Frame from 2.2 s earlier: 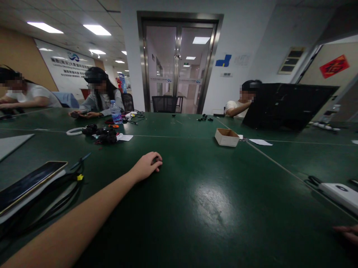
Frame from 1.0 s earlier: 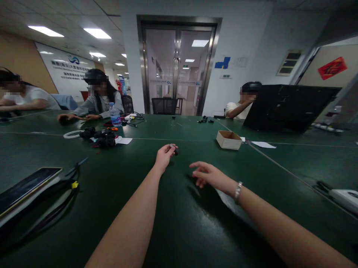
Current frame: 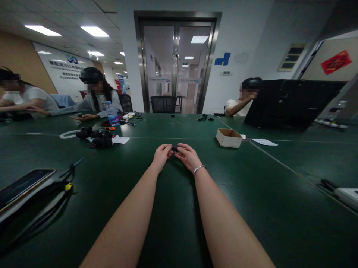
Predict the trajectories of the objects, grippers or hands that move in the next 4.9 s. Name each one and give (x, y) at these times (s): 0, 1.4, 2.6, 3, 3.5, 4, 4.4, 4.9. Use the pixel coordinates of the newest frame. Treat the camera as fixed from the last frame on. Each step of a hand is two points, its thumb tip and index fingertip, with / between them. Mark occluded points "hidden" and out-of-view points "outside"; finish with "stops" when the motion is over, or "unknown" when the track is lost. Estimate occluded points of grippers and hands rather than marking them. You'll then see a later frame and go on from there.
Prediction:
left hand: (172, 145)/(171, 146) (168, 144)/(168, 153) (170, 146)/(168, 146) (169, 146)/(170, 146) (169, 146)/(172, 146) (170, 147)/(170, 144) (170, 148)/(170, 143) (171, 147)/(172, 145)

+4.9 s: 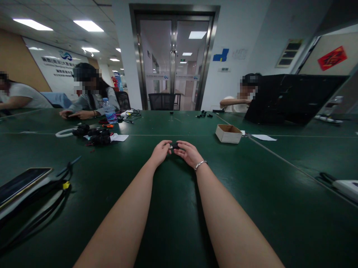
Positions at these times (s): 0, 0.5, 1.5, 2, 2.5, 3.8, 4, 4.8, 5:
left hand: (171, 144)/(172, 142) (172, 146)/(172, 142) (170, 142)/(170, 151) stops

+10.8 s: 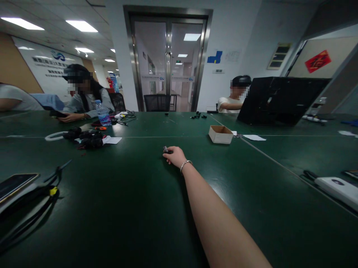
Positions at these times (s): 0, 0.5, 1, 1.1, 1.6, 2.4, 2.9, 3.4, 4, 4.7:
right hand: (163, 156)/(163, 153) (163, 156)/(163, 153) (164, 154)/(163, 153) (166, 153)/(164, 151) (168, 151)/(167, 149) (170, 147)/(169, 144) (170, 147)/(170, 143) (170, 149)/(171, 143) (171, 143)/(172, 147) (171, 143)/(172, 147)

